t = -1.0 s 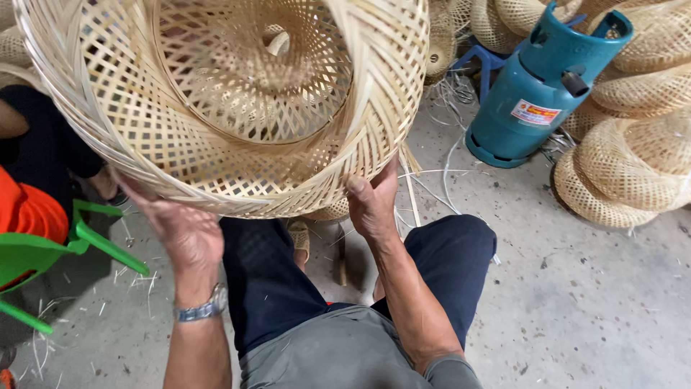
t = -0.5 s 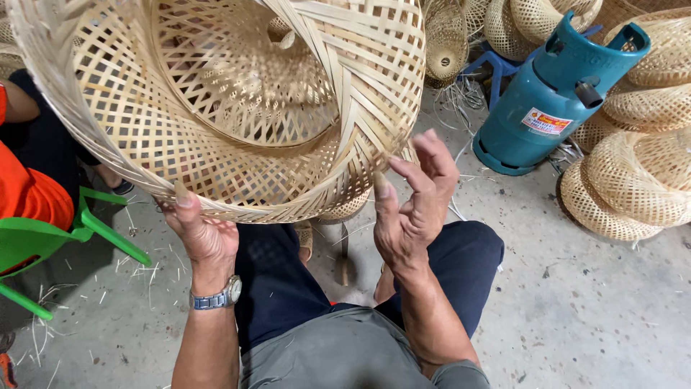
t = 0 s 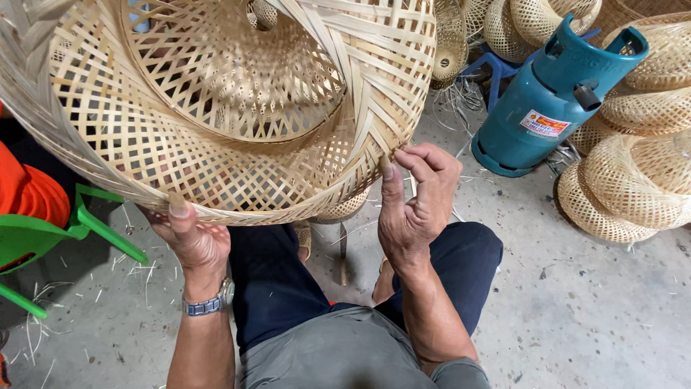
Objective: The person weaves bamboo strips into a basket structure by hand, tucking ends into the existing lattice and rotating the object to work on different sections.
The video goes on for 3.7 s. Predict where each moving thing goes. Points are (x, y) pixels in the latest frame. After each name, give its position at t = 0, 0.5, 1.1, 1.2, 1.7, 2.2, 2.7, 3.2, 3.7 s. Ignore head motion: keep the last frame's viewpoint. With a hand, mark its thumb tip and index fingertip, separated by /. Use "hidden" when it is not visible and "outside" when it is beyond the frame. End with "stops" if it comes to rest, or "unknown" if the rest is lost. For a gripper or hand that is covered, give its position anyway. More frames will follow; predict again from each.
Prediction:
woven bamboo basket: (216, 81) (214, 87) (232, 136) (243, 153) (249, 182) (248, 183) (249, 182) (249, 181) (256, 173)
left hand: (184, 209)/(139, 163) (181, 213)/(127, 173) (173, 239)/(148, 204) (174, 235)/(156, 205) (303, 228)/(312, 206) (309, 235)/(318, 215) (306, 240)/(314, 214) (311, 225)/(310, 227) (325, 222)/(302, 191)
right hand: (385, 164)/(398, 155) (383, 162)/(395, 155) (373, 203)/(396, 150) (359, 211)/(378, 162) (335, 237)/(355, 184) (337, 231)/(353, 183) (330, 233)/(356, 188) (323, 238)/(354, 193) (340, 243)/(367, 194)

